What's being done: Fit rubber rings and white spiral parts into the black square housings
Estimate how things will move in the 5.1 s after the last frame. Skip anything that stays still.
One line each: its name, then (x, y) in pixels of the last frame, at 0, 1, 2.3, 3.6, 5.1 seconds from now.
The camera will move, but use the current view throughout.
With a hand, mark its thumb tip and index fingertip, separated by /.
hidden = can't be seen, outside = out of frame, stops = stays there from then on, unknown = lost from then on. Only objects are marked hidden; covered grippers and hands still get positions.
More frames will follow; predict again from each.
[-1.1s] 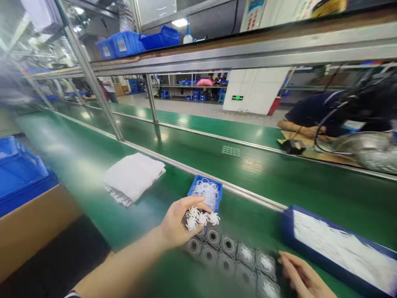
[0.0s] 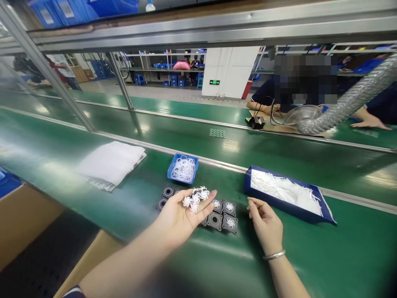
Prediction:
bunch of white spiral parts: (195, 199) (192, 219) (181, 205) (173, 198) (170, 206)
left hand: (194, 190)/(202, 189) (197, 224)/(197, 211) (184, 212)/(182, 192) (175, 203)/(176, 192) (174, 211)/(173, 203)
right hand: (249, 202)/(248, 200) (219, 220)/(215, 214) (186, 214)/(186, 193) (194, 194)/(196, 189) (171, 205)/(169, 200)

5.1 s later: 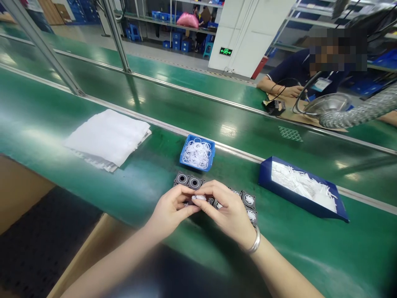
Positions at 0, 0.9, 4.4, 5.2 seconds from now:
bunch of white spiral parts: (193, 199) (184, 189) hidden hidden
left hand: (199, 206)/(196, 196) (185, 191)/(182, 187) (119, 167)/(117, 168) (177, 193)/(189, 182)
right hand: (198, 201)/(196, 196) (193, 199)/(193, 189) (253, 194)/(251, 188) (252, 193)/(251, 190)

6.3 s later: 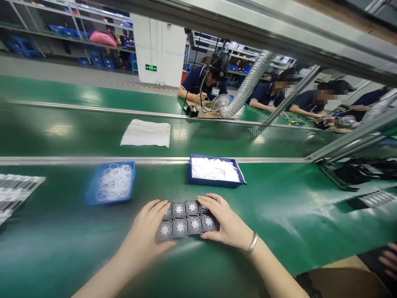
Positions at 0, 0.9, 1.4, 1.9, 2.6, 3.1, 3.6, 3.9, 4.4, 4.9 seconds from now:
set of black square housings: (185, 220) (193, 218) stops
left hand: (171, 240)/(171, 207) (211, 165)/(207, 163) (211, 166)/(208, 164) (172, 193)/(173, 188) (161, 206)/(160, 205) (159, 208)/(166, 207) (177, 190)/(180, 180) (209, 174)/(211, 172) (214, 170)/(215, 172) (196, 194)/(198, 189)
right hand: (203, 241)/(199, 202) (218, 166)/(214, 166) (213, 164)/(213, 169) (209, 184)/(206, 184) (176, 204)/(174, 206) (174, 207)/(176, 208) (215, 171)/(218, 173) (216, 170)/(219, 174) (212, 195)/(208, 193) (210, 199)/(207, 198)

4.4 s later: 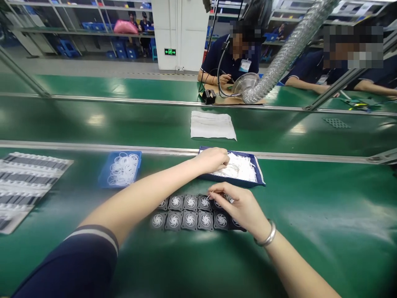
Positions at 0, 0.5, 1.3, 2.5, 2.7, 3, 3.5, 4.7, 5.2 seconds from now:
left hand: (224, 165)/(224, 167) (194, 191)/(197, 186) (175, 188)/(183, 180) (222, 168)/(221, 171) (222, 165)/(220, 170) (222, 170)/(228, 167) (225, 199)/(229, 197) (223, 168)/(222, 167) (223, 166)/(221, 168)
right hand: (213, 194)/(210, 191) (212, 198)/(208, 197) (210, 197)/(208, 195) (233, 169)/(233, 172) (236, 166)/(236, 168) (250, 187)/(247, 183) (239, 204)/(240, 202) (228, 170)/(229, 172) (245, 169)/(244, 171)

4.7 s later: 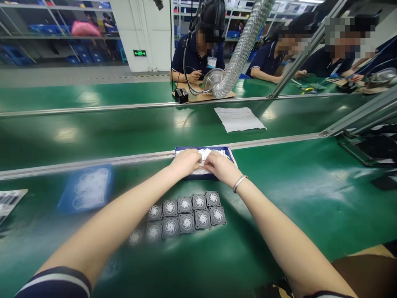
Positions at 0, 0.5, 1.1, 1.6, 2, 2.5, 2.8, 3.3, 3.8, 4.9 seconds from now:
thin white pin: hidden hidden hidden hidden hidden hidden hidden (176, 192) (166, 218) hidden
left hand: (200, 165)/(199, 164) (198, 163)/(197, 165) (200, 214)/(202, 199) (205, 215)/(207, 215) (206, 221)/(210, 223) (199, 167)/(201, 167) (199, 165)/(199, 169) (173, 198)/(172, 200) (167, 222)/(172, 211) (164, 227)/(172, 212)
right hand: (204, 165)/(205, 167) (218, 162)/(217, 164) (225, 213)/(223, 212) (224, 215)/(220, 215) (224, 206)/(221, 208) (209, 167)/(210, 169) (211, 166)/(212, 168) (212, 165)/(212, 168) (210, 166)/(210, 169) (183, 230)/(184, 227)

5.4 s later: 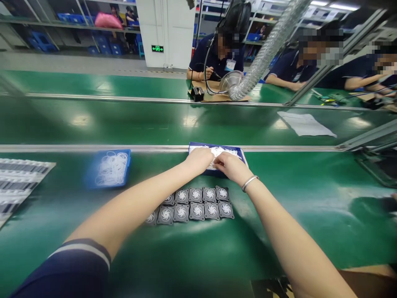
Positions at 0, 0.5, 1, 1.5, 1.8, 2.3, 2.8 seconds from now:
set of black square housings: (189, 204) (189, 204) (189, 204) (189, 204) (189, 204) (185, 204) (214, 204)
thin white pin: hidden hidden (148, 187) (149, 209) hidden hidden hidden
left hand: (209, 160)/(209, 162) (200, 154)/(203, 156) (148, 197)/(149, 182) (146, 212)/(147, 208) (146, 217)/(153, 214) (150, 232)/(149, 187) (200, 219)/(208, 198)
right hand: (216, 164)/(216, 165) (223, 156)/(224, 155) (176, 205)/(173, 203) (165, 211)/(162, 210) (166, 212)/(163, 212) (181, 207)/(187, 189) (221, 217)/(226, 194)

